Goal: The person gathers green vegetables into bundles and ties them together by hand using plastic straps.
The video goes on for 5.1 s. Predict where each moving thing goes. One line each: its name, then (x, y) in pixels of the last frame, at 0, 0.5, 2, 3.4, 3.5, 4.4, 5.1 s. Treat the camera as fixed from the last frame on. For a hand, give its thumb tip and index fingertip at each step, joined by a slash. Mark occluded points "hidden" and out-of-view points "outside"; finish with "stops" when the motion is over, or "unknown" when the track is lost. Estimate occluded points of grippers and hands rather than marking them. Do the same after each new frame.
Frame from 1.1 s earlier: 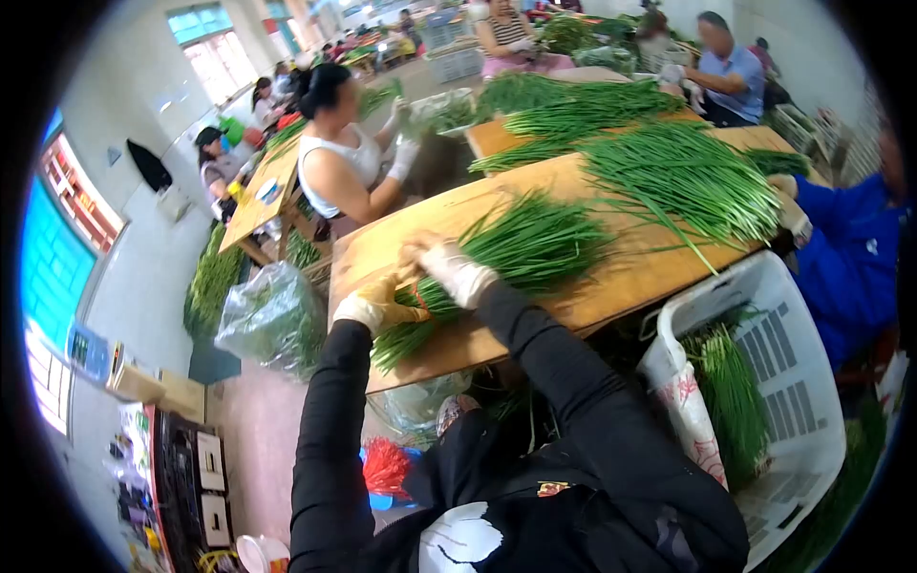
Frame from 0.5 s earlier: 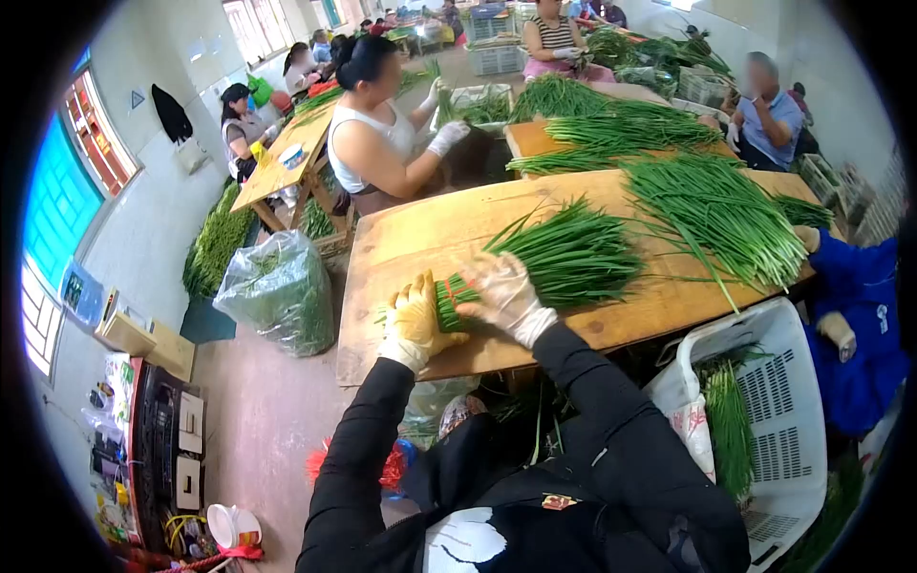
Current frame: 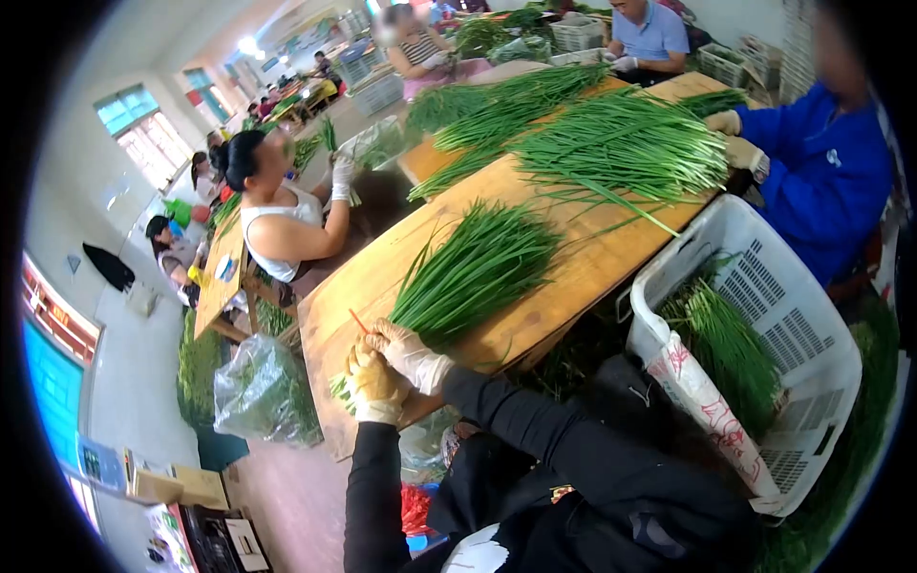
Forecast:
bundle of green chives tied with red strap: (451, 289) (461, 292) (488, 270) (491, 264) (491, 264) (419, 295) (425, 291)
left hand: (395, 367)/(370, 339) (403, 374)/(371, 336) (510, 257)/(514, 254) (518, 304)/(490, 242) (460, 306)/(400, 240) (373, 340)/(383, 332) (380, 350)/(381, 335)
right hand: (366, 337)/(367, 338) (396, 381)/(385, 366) (607, 199)/(589, 197) (611, 199)/(609, 189) (611, 203)/(609, 191) (510, 294)/(501, 275) (483, 289)/(472, 286)

